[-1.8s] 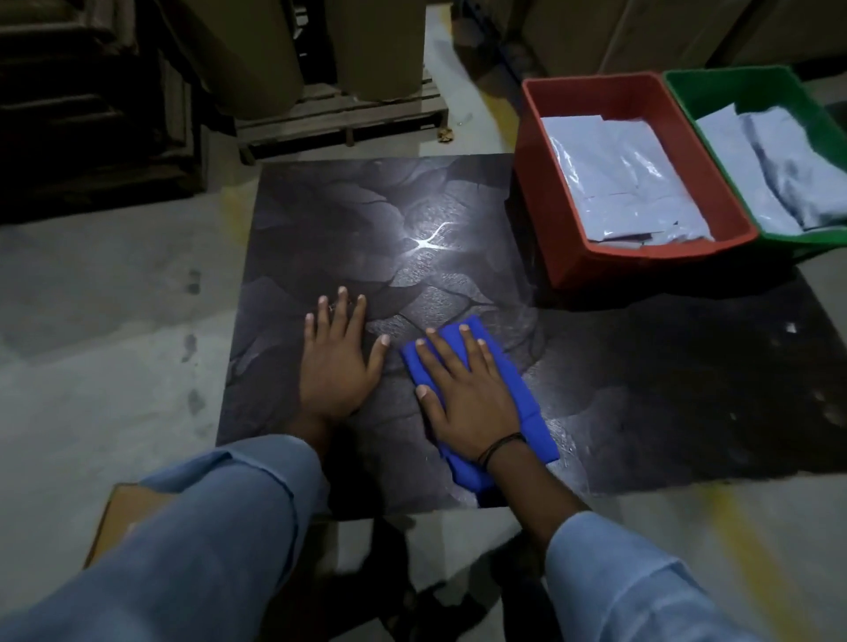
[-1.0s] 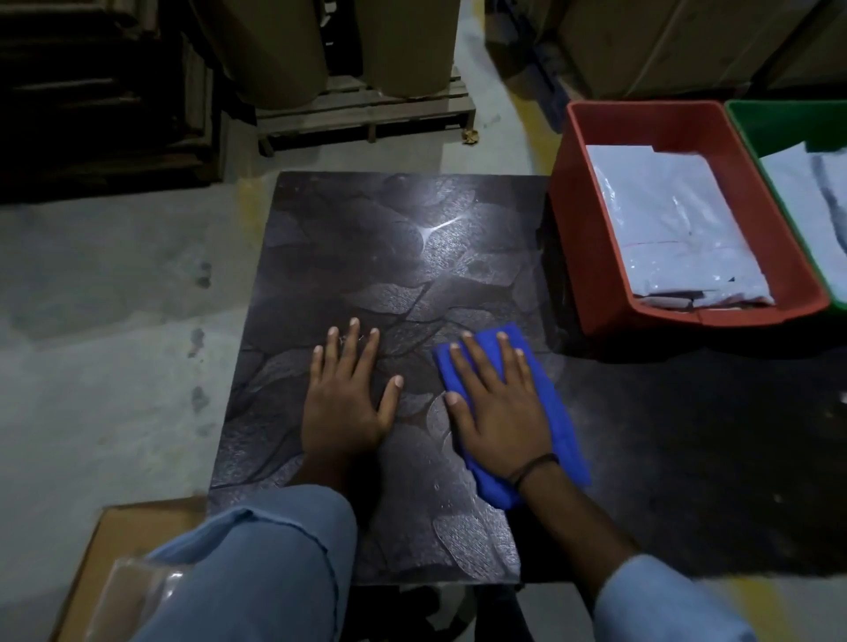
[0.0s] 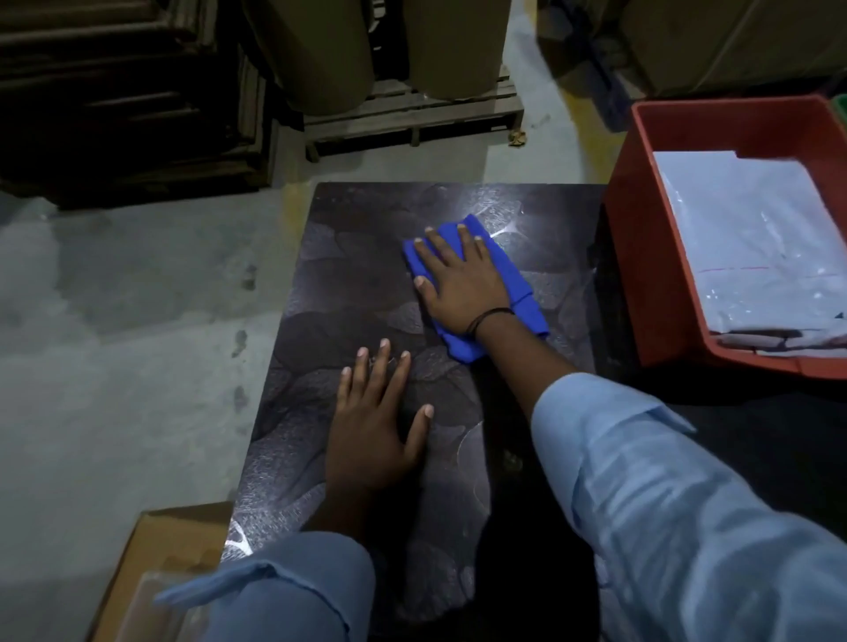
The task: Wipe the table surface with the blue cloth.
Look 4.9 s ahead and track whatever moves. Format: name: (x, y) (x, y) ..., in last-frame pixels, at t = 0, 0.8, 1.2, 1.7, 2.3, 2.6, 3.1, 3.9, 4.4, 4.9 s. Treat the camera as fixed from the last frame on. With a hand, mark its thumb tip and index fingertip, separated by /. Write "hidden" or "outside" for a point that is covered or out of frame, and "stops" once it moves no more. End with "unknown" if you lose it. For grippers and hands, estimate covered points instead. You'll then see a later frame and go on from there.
blue cloth: (474, 287) (568, 410) (578, 564) (489, 504) (489, 448) (460, 403) (443, 315) (374, 217) (380, 246) (384, 341)
left hand: (423, 407)/(401, 355) (424, 408)/(401, 356) (424, 413)/(401, 361) (366, 425)/(344, 371) (365, 421)/(343, 367) (366, 422)/(343, 367) (368, 353)/(329, 307) (370, 350)/(330, 302) (370, 352)/(331, 305) (343, 435)/(309, 381)
right hand: (425, 280)/(430, 245) (508, 382)/(519, 336) (506, 528)/(510, 466) (428, 471)/(437, 414) (429, 417)/(438, 366) (402, 391)/(405, 342) (391, 308)/(389, 269) (322, 220)/(320, 190) (330, 254)/(319, 222) (332, 352)/(323, 311)

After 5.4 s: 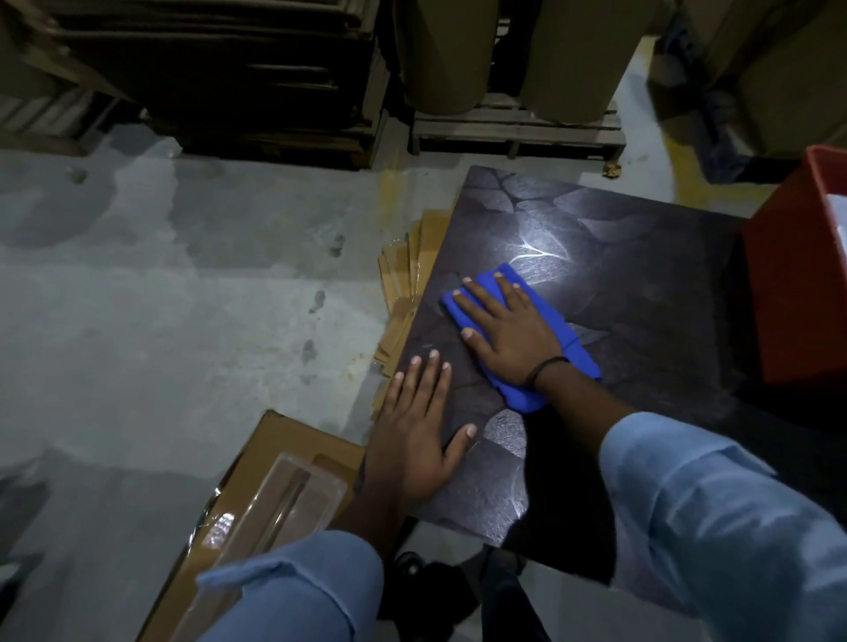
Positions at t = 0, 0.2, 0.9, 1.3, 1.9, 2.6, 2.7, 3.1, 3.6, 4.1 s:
blue cloth: (517, 336) (516, 319) (483, 289) (492, 302) (539, 319) (566, 407) (576, 396) (566, 480) (550, 490) (552, 439)
right hand: (467, 330)/(462, 294) (471, 296)/(484, 263) (437, 286)/(431, 255) (444, 296)/(443, 261) (490, 312)/(499, 278) (516, 407)/(513, 361) (528, 386)/(533, 343) (514, 457)/(526, 407) (495, 477)/(505, 422) (499, 431)/(515, 384)

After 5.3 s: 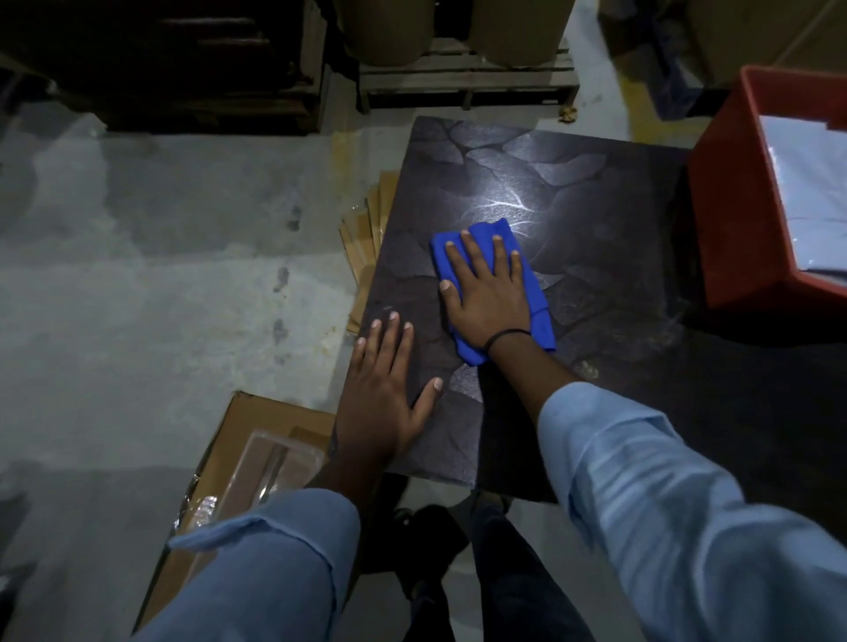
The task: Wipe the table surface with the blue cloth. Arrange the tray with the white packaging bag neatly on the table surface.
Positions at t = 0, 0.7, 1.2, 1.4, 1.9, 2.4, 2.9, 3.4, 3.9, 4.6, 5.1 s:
blue cloth: (492, 290) (474, 248) (444, 301) (428, 376) (409, 436) (312, 467) (269, 516) (294, 462) stops
red tray with white bags: (791, 193) (791, 193) (791, 193) (791, 193) (791, 193) (791, 193) (791, 193) (791, 193) (791, 193) outside outside
left hand: (432, 377)/(401, 325) (432, 375)/(403, 322) (376, 400)/(338, 353) (332, 475)/(293, 428) (338, 492)/(335, 422) (248, 581)/(231, 531) (223, 623)/(209, 583) (252, 499)/(240, 450) (490, 375)/(486, 315) outside/(846, 231) (837, 225)/(832, 183)
right hand: (446, 284)/(457, 245) (432, 240)/(439, 205) (391, 317)/(391, 274) (372, 404)/(365, 355) (391, 492)/(414, 442) (298, 526)/(272, 500) (266, 525)/(233, 503) (324, 442)/(295, 394) (604, 336)/(613, 286) outside outside

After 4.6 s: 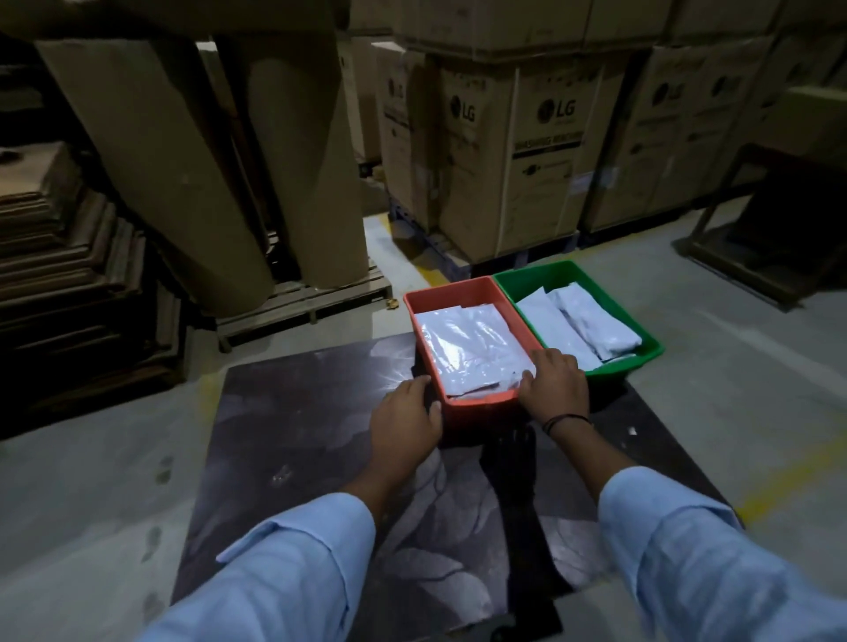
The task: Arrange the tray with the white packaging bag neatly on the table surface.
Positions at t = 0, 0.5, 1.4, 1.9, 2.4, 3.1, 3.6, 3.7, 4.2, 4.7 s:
red tray with white bags: (472, 347) (461, 353) (411, 364) (307, 384) (263, 395) (246, 398) (240, 399) (238, 399) stops
left hand: (439, 400)/(431, 379) (450, 368)/(441, 347) (359, 389)/(364, 352) (227, 422)/(238, 382) (168, 438)/(184, 400) (153, 443)/(172, 404) (156, 443)/(172, 401) (164, 439)/(178, 399) (297, 382)/(302, 357) (503, 342)/(500, 322)
right hand: (530, 380)/(536, 361) (541, 356)/(533, 341) (465, 366)/(451, 352) (345, 388)/(337, 373) (296, 403)/(290, 382) (281, 414)/(272, 383) (276, 412)/(272, 385) (276, 410)/(272, 384) (360, 359)/(363, 347) (553, 318)/(553, 310)

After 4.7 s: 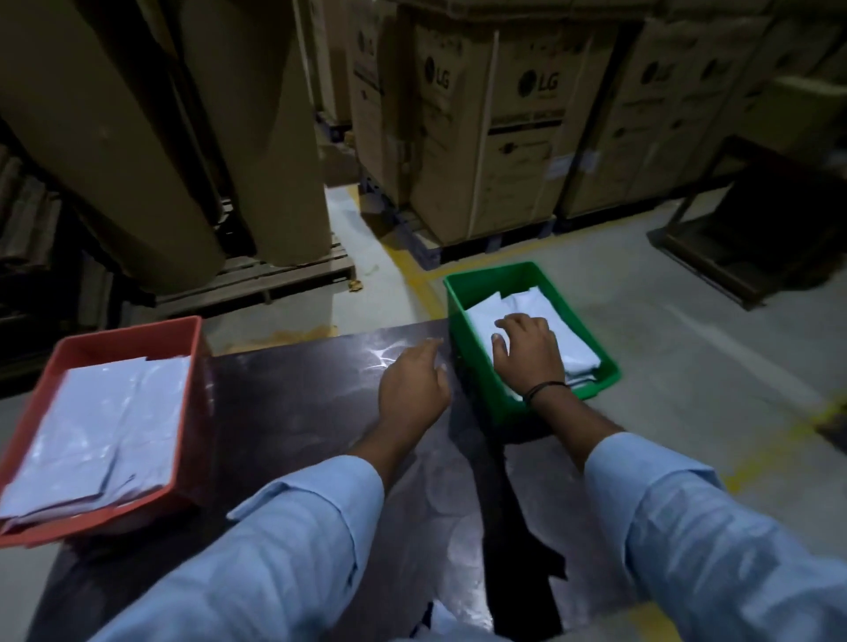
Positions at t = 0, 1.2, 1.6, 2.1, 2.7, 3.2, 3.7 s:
green tray with white bags: (527, 340) (437, 345) (350, 354) (290, 389) (294, 384) (294, 380) (293, 375)
left hand: (439, 369)/(439, 342) (402, 392)/(409, 356) (286, 416)/(300, 372) (192, 441)/(218, 382) (138, 465)/(107, 437) (136, 469)/(97, 441) (134, 463)/(94, 439)
right hand: (501, 339)/(503, 328) (517, 366)/(500, 341) (417, 381)/(398, 356) (337, 415)/(316, 396) (189, 478)/(202, 446) (173, 487)/(191, 452) (175, 479)/(192, 445)

